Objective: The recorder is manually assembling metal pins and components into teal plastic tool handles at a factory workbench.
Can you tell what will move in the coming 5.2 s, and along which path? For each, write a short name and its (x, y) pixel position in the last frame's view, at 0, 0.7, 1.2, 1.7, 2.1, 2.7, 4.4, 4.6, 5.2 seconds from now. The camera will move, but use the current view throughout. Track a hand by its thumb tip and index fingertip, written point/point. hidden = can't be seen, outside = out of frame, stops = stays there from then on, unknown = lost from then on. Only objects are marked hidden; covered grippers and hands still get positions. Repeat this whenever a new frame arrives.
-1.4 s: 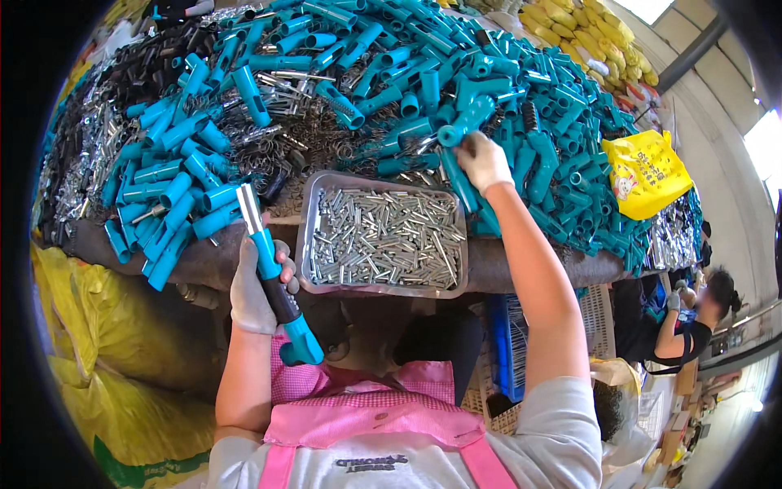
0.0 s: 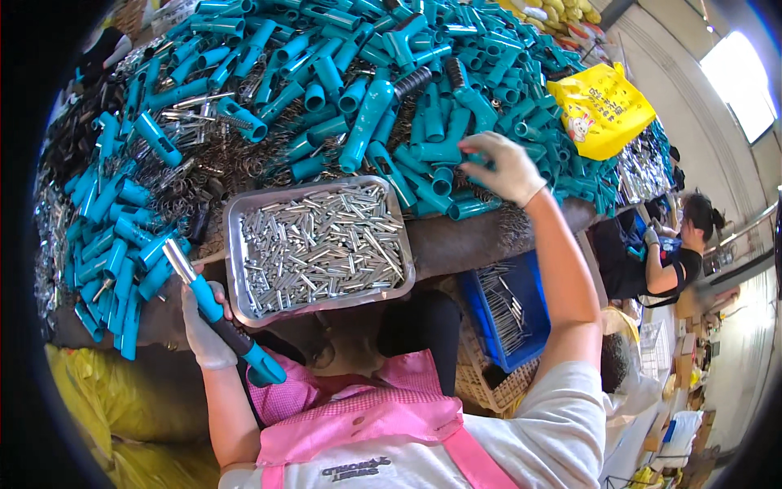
teal tool with black grip and steel tube: (224, 324) (227, 326) (233, 336) (274, 391) (276, 405) (250, 401) (237, 390) (237, 394) (241, 408)
small metal insert: hidden hidden (424, 114) (331, 331) (355, 364) hidden (361, 401) hidden hidden
left hand: (185, 286)/(201, 266) (187, 286)/(205, 266) (198, 299)/(217, 275) (303, 384)/(305, 357) (318, 395)/(308, 370) (304, 396)/(296, 376) (307, 408)/(306, 394) (305, 403)/(302, 388) (302, 403)/(294, 386)
right hand: (468, 168)/(463, 150) (414, 133)/(413, 135) (435, 113)/(436, 105) (344, 338)/(308, 334) (356, 378)/(334, 354) (348, 366)/(342, 358) (339, 404)/(353, 399) (338, 396)/(346, 384) (328, 395)/(329, 377)

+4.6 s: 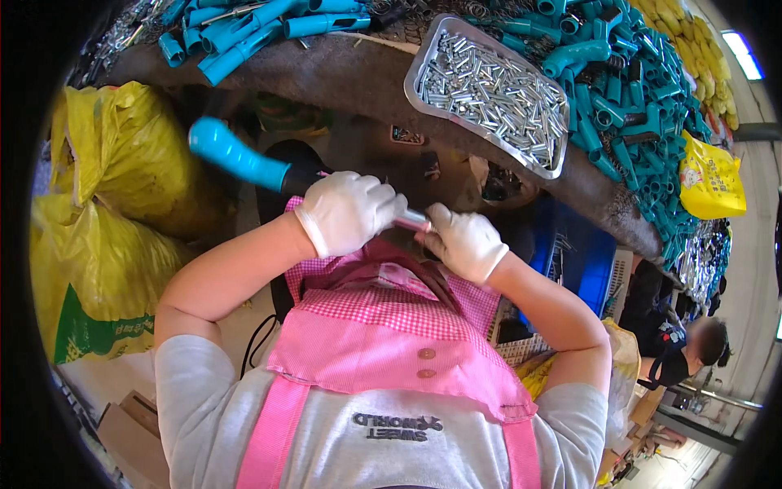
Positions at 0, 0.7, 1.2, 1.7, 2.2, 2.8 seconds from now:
teal tool with black grip and steel tube: (308, 183) (302, 199) (303, 177) (309, 167) (404, 211) (401, 256)
left hand: (383, 228)/(393, 210) (378, 226)/(385, 204) (376, 223)/(387, 206) (383, 229)/(400, 210) (287, 64)/(303, 57) (395, 251)/(395, 252)
right hand: (417, 241)/(429, 235) (416, 231)/(424, 216) (415, 231)/(414, 232) (431, 218)/(414, 248) (439, 283)/(455, 246) (412, 280)/(420, 257)

